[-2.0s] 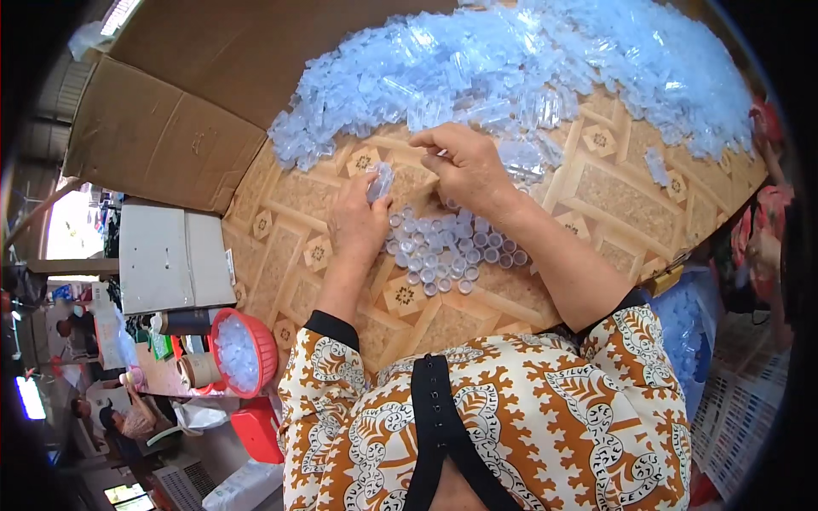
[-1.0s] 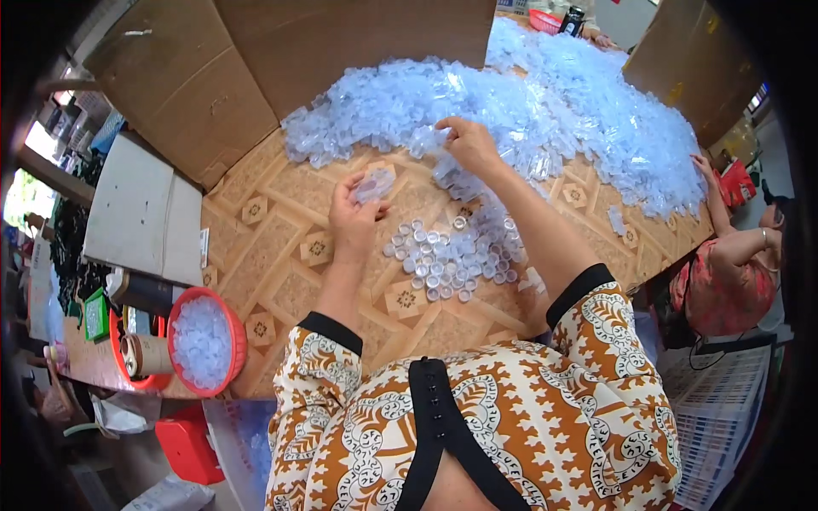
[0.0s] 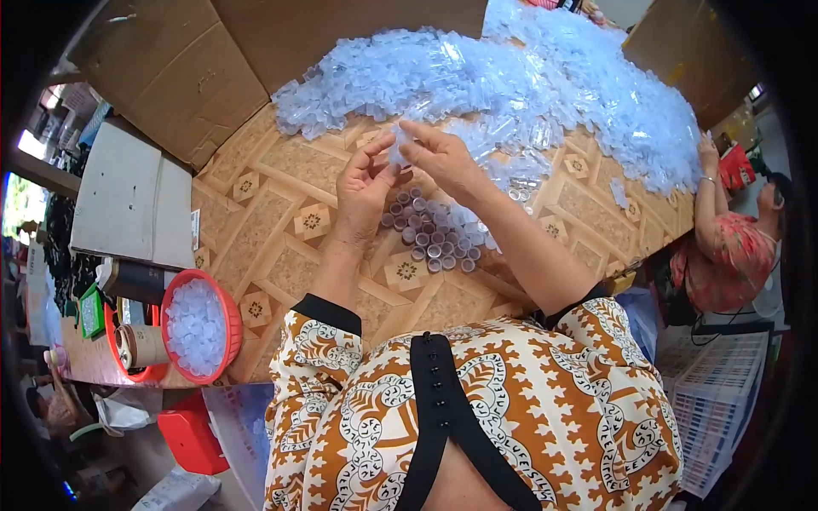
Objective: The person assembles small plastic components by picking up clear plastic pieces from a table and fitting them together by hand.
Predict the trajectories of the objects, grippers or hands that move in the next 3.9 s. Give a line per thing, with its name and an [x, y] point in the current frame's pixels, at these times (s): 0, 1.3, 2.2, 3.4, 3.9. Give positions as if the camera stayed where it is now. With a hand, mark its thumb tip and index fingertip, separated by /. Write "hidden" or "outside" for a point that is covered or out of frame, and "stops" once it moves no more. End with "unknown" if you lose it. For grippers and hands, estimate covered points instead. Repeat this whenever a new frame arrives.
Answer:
clear plastic shell piece: [395, 149] [414, 171] [420, 176] [365, 161] [401, 177]
clear plastic shell piece: [404, 144] [423, 169] [428, 174] hidden hidden
small round plastic cap: hidden hidden hidden [418, 198] [429, 176]
left hand: [397, 168]/[389, 137] [420, 199]/[406, 150] [423, 205]/[414, 158] [368, 162]/[356, 154] [406, 183]/[396, 167]
right hand: [402, 149]/[402, 126] [429, 197]/[420, 139] [433, 204]/[426, 147] [426, 207]/[419, 193] [439, 182]/[430, 174]

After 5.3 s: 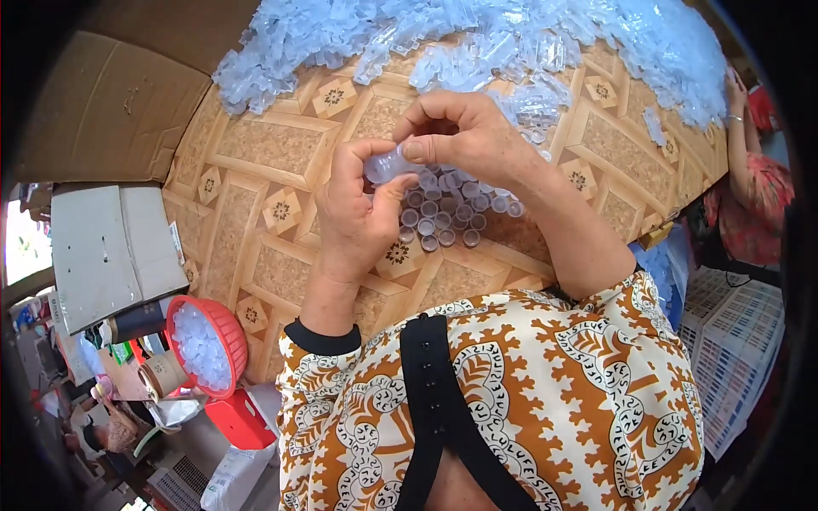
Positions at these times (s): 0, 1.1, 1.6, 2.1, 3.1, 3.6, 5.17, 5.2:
clear plastic shell piece: [390, 165] [381, 168] [315, 220] [256, 297] [261, 306] stops
left hand: [409, 174]/[386, 147] [401, 173]/[387, 141] [319, 228]/[301, 209] [307, 283]/[295, 271] [295, 145]/[330, 115] [291, 149]/[319, 115] stops
right hand: [404, 148]/[399, 138] [389, 153]/[375, 157] [412, 95]/[404, 74] [375, 77]/[368, 70] [388, 156]/[369, 157] [580, 161]/[524, 242] [353, 58]/[330, 26] [351, 58]/[321, 26]

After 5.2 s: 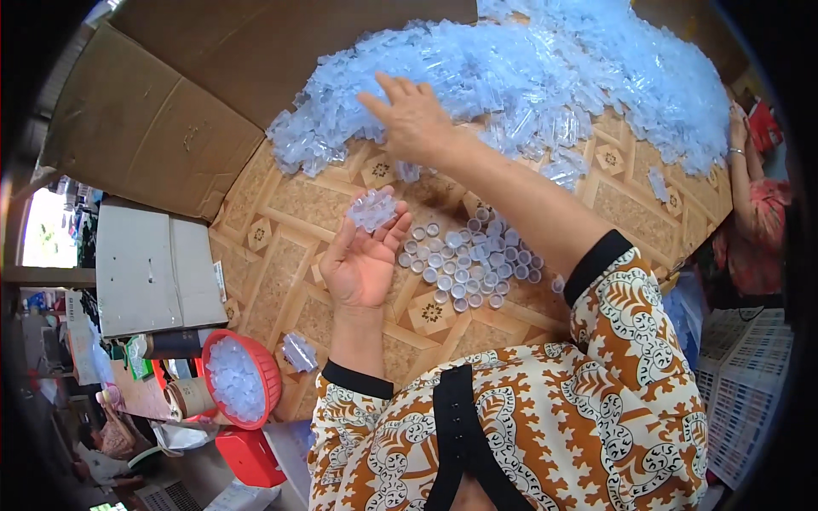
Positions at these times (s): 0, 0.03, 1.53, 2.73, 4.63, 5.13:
clear plastic shell piece: [372, 210] [374, 208] [402, 210] [402, 213] [395, 213] [393, 207]
clear plastic shell piece: hidden hidden hidden [437, 141] [410, 187] [404, 201]
left hand: [346, 221]/[365, 190] [346, 220]/[366, 189] [420, 236]/[382, 191] [419, 232]/[385, 195] [412, 236]/[374, 191] [410, 234]/[370, 188]
right hand: [395, 134]/[375, 101] [392, 134]/[367, 101] [437, 146]/[431, 139] [453, 144]/[443, 127] [417, 218]/[391, 162] [418, 236]/[382, 177]

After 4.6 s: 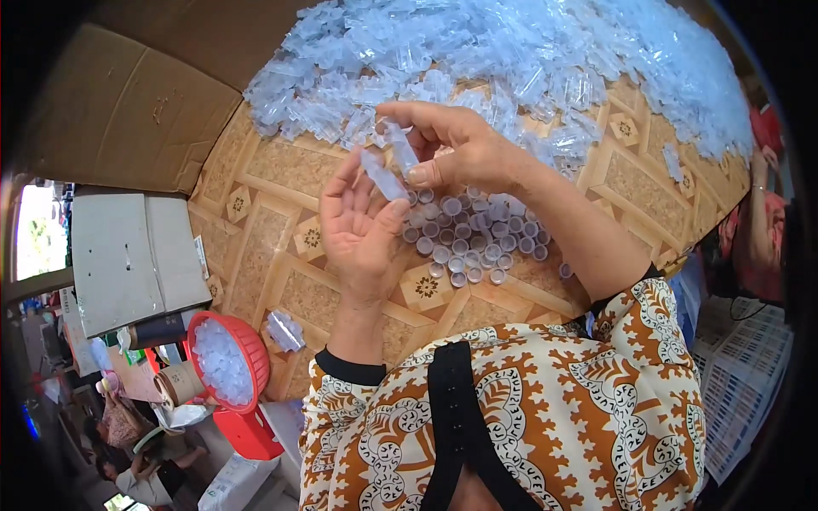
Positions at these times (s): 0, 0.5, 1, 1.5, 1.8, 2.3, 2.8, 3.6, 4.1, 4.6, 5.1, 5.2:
clear plastic shell piece: [401, 148] [394, 164] [391, 165] [395, 165] [397, 167] [400, 171] stops
right hand: [410, 183]/[380, 120] [410, 204]/[369, 138] [410, 213]/[366, 138] [416, 213]/[371, 136] [419, 214]/[371, 135] [418, 221]/[365, 134] [414, 220]/[363, 138] [416, 218]/[369, 128] [418, 218]/[371, 133] [417, 209]/[368, 132] [419, 208]/[371, 138] [419, 213]/[371, 139]

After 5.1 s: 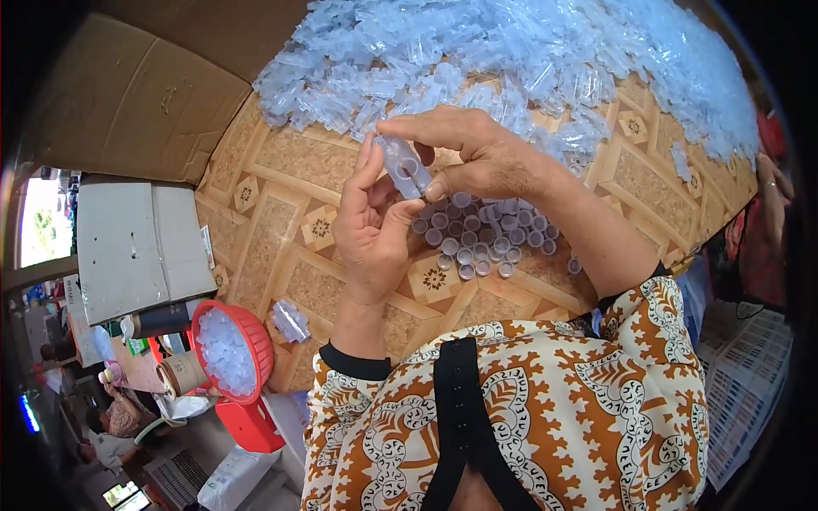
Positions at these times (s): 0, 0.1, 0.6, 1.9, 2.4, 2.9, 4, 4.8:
clear plastic shell piece: [401, 167] [402, 167] [402, 168] [329, 166] [364, 171] [413, 195] [419, 207] [360, 216]
left hand: [415, 198]/[383, 148] [414, 198]/[385, 148] [412, 199]/[384, 147] [340, 174]/[321, 151] [381, 177]/[349, 153] [428, 200]/[385, 149] [435, 220]/[407, 159] [372, 223]/[356, 196]
right hand: [430, 199]/[383, 128] [430, 204]/[383, 129] [423, 207]/[377, 132] [416, 150]/[386, 133] [427, 158]/[416, 153] [412, 163]/[398, 158] [428, 208]/[386, 180] [425, 121]/[408, 91]

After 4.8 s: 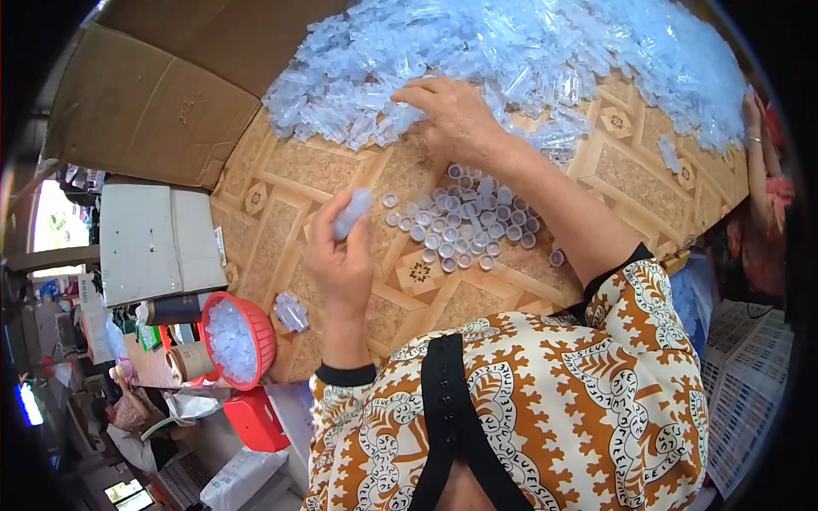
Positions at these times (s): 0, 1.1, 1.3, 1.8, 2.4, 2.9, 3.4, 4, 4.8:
clear plastic shell piece: [351, 213] [292, 288] stops
clear plastic shell piece: hidden hidden [390, 134] [391, 140] [372, 145] [371, 148] [373, 151] [339, 158] [349, 155]
clear plastic shell piece: hidden hidden hidden [411, 104] [384, 126] [386, 120] [403, 101] hidden hidden
left hand: [365, 221]/[350, 197] [398, 171]/[387, 150] [391, 151]/[382, 132] [374, 154]/[375, 138] [382, 165]/[356, 129] [394, 170]/[355, 129] [391, 172]/[359, 135] [362, 158]/[320, 149] [370, 167]/[332, 140]
right hand: [413, 130]/[397, 104] [416, 120]/[409, 75] [415, 121]/[405, 74] [415, 123]/[397, 83] [399, 145]/[377, 115] [399, 122]/[377, 118] [421, 88]/[408, 103] [441, 98]/[450, 58] [405, 133]/[383, 124]

